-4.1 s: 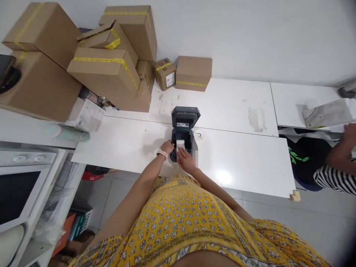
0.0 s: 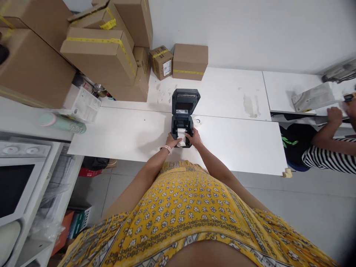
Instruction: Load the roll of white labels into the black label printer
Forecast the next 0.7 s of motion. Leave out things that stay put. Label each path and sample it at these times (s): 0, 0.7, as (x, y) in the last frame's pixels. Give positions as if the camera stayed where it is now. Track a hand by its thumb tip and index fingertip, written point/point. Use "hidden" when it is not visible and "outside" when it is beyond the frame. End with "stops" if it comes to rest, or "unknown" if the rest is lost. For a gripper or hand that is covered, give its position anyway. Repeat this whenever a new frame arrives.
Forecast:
right hand: (186, 134)/(192, 127) (199, 104)/(203, 95)

